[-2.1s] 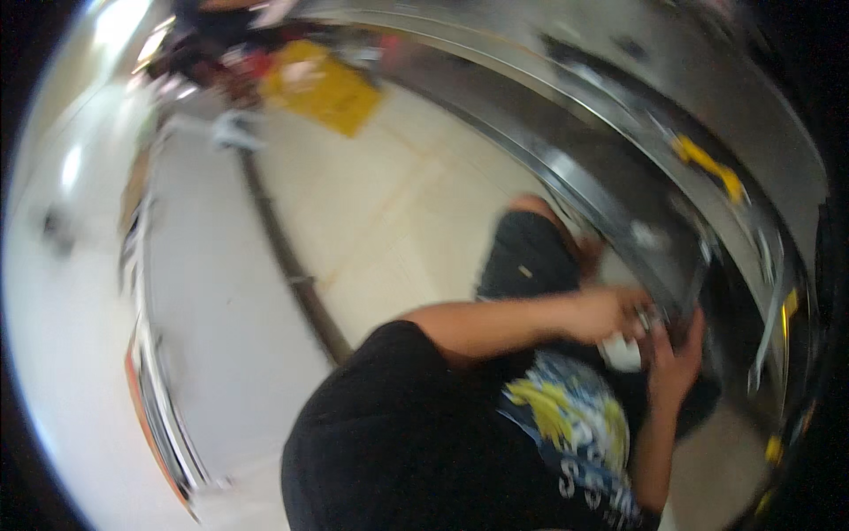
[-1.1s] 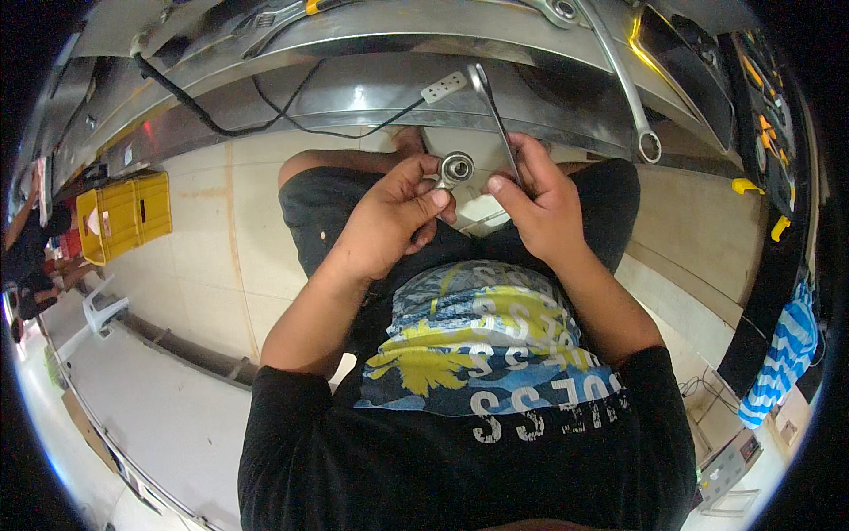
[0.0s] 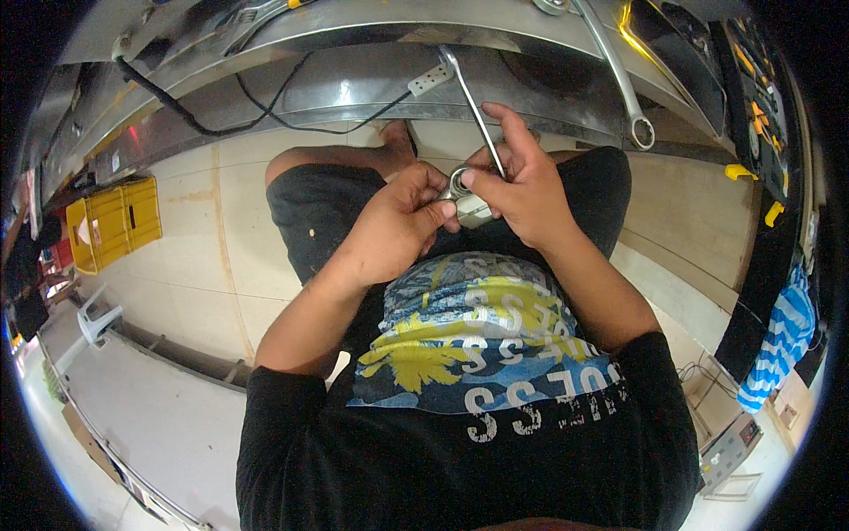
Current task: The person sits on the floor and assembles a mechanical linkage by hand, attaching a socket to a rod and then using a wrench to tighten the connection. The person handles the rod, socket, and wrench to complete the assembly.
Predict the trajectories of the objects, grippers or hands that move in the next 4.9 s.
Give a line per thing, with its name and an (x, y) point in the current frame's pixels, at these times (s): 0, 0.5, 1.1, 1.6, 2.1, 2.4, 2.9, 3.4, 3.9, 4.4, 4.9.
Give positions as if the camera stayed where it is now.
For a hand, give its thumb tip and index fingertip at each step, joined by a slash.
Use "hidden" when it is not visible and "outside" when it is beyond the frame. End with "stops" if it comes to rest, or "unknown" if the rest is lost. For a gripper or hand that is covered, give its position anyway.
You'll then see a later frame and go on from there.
threaded metal rod with eye end: (448, 194) (448, 194) (410, 173) (413, 174) (405, 175) (387, 231) (404, 174) (394, 229) (375, 199) (352, 180) (348, 183)
silver combination wrench: (478, 117) (469, 116) (509, 182) (496, 182) (488, 176) (496, 182) (474, 195) (509, 149) (511, 159) (572, 145) (540, 6)
left hand: (455, 203)/(453, 192) (453, 201)/(452, 190) (418, 178)/(422, 156) (425, 180)/(417, 154) (418, 180)/(413, 161) (411, 176)/(414, 159) (423, 174)/(415, 155) (420, 176)/(429, 165) (366, 133)/(392, 135) (309, 112)/(328, 107) (320, 111)/(335, 104)
right hand: (466, 177)/(479, 111) (456, 177)/(471, 113) (518, 198)/(513, 174) (511, 195)/(501, 173) (498, 185)/(490, 167) (505, 189)/(497, 175) (486, 206)/(477, 191) (518, 167)/(515, 151) (521, 178)/(518, 157) (582, 182)/(576, 151) (587, 35)/(554, 6)

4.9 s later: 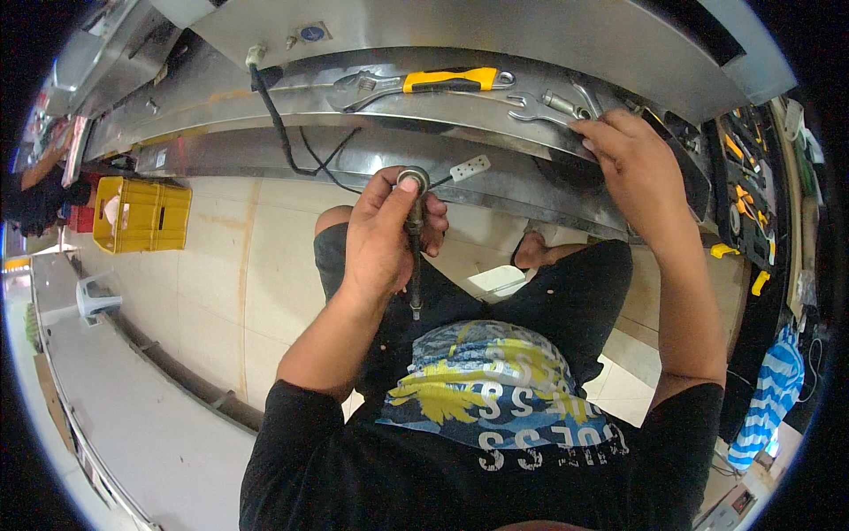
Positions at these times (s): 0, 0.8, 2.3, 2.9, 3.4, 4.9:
threaded metal rod with eye end: (415, 242) (439, 227) (449, 229) (458, 231) (451, 229) (497, 234)
left hand: (407, 180)/(415, 177) (376, 160)/(392, 159) (385, 165)/(404, 173) (415, 176)/(422, 180) (396, 172)/(410, 179) (450, 184)/(475, 193)
right hand: (603, 149)/(583, 125) (474, 308)/(468, 289) (499, 287)/(493, 280) (499, 291)/(488, 286) (496, 286)/(488, 289) (532, 277)/(523, 260)

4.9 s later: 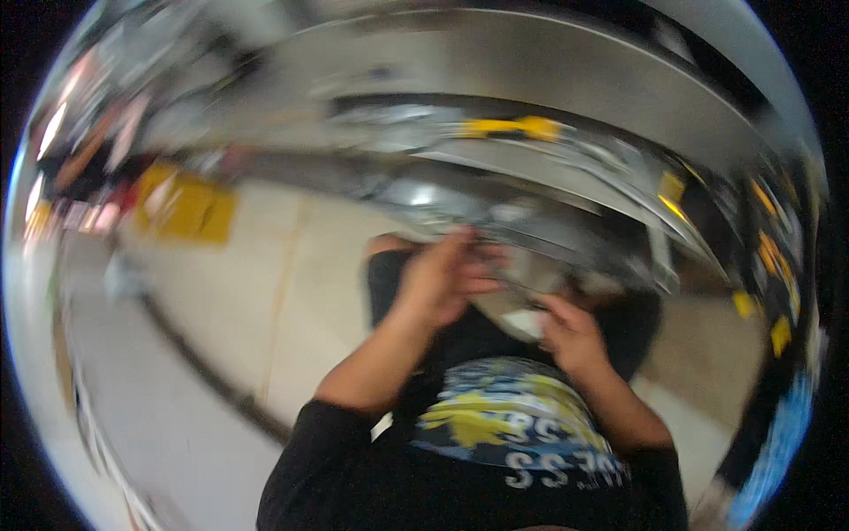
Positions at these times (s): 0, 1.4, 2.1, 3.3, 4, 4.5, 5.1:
threaded metal rod with eye end: (504, 279) (438, 271) (448, 271) (437, 278) (434, 267) stops
silver rod-end socket: (557, 148) (557, 148) (557, 148) (565, 143) (603, 150) (533, 321) (530, 310)
smartphone with yellow edge: (696, 223) (749, 236) stops
left hand: (460, 231)/(484, 239) (396, 229)/(416, 237) (406, 230)/(428, 237) (398, 241)/(427, 246) (387, 232)/(413, 240) (383, 231)/(408, 235) (377, 231)/(404, 234)
right hand: (538, 319)/(530, 303) (744, 278)/(767, 225) (707, 277)/(720, 254) (599, 163)/(580, 134) (633, 171)/(631, 148) (544, 339)/(542, 335) (541, 331)/(538, 324)

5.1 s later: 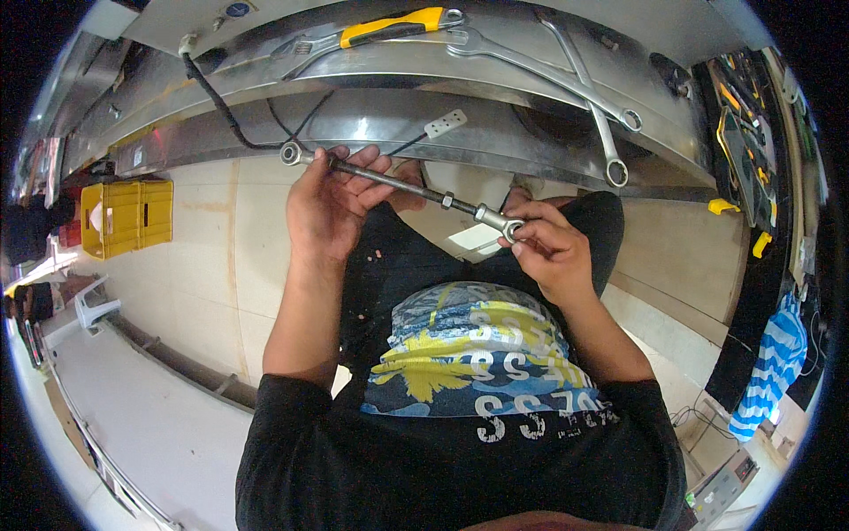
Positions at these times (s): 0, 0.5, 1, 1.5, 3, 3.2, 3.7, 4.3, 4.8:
right hand: (515, 246)/(511, 239) (514, 242)/(510, 230) (519, 236)/(512, 225) (523, 228)/(508, 217) (503, 260)/(495, 232) (498, 268)/(495, 236) (503, 266)/(494, 234) (507, 262)/(496, 234) (509, 249)/(496, 231)

